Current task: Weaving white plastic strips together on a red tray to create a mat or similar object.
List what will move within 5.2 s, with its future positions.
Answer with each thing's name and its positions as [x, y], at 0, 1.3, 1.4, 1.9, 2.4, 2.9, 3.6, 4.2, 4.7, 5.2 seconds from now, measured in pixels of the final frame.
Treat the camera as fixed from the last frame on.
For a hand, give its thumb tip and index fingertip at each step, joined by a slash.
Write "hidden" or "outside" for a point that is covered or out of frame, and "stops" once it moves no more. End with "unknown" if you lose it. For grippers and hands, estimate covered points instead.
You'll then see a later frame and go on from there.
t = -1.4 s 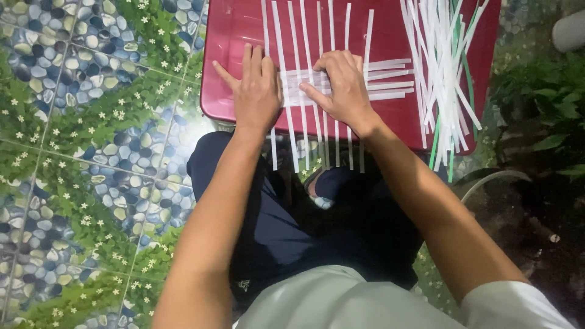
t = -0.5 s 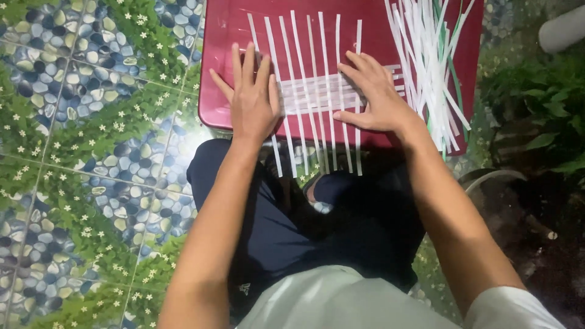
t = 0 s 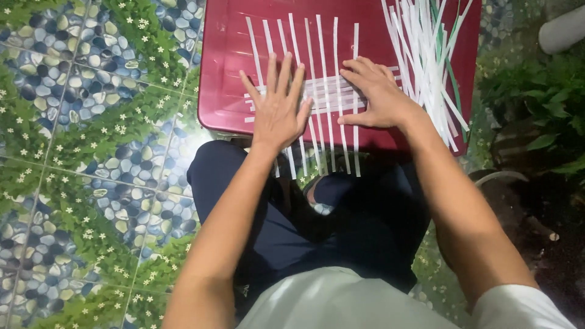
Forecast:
left hand: [316, 97]/[303, 60] [315, 102]/[305, 66] [316, 102]/[306, 66] [301, 93]/[296, 64] stops
right hand: [340, 123]/[340, 72] [336, 128]/[332, 70] [323, 132]/[320, 74] [306, 138]/[297, 81] [307, 141]/[298, 80] [311, 121]/[306, 82] [309, 114]/[307, 78] [310, 115]/[307, 79] [318, 128]/[312, 75] [326, 125]/[320, 73]

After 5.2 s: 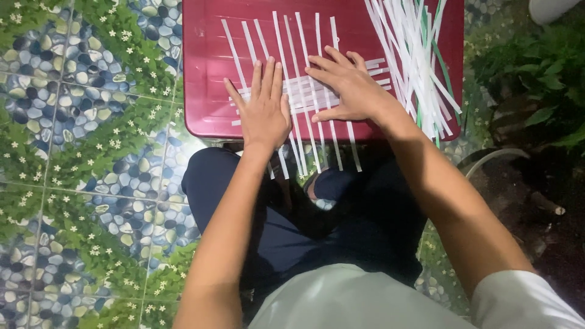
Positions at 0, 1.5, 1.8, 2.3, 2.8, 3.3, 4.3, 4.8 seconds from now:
right hand: [315, 122]/[304, 69] [353, 105]/[341, 63] [346, 104]/[333, 65] [342, 108]/[332, 69] [331, 116]/[318, 68] [346, 109]/[337, 52] [336, 103]/[342, 49] [325, 102]/[337, 59]

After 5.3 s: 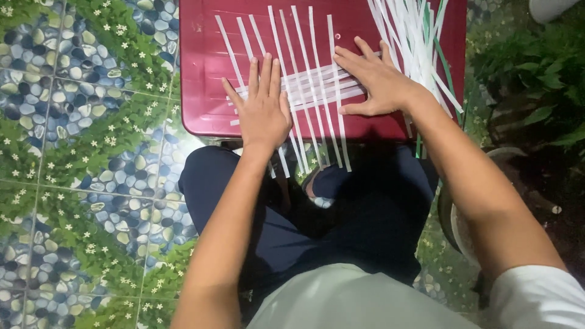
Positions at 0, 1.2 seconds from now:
left hand: [284, 92]/[276, 58] [191, 183]/[178, 167]
right hand: [341, 114]/[332, 54] [285, 139]/[287, 86]

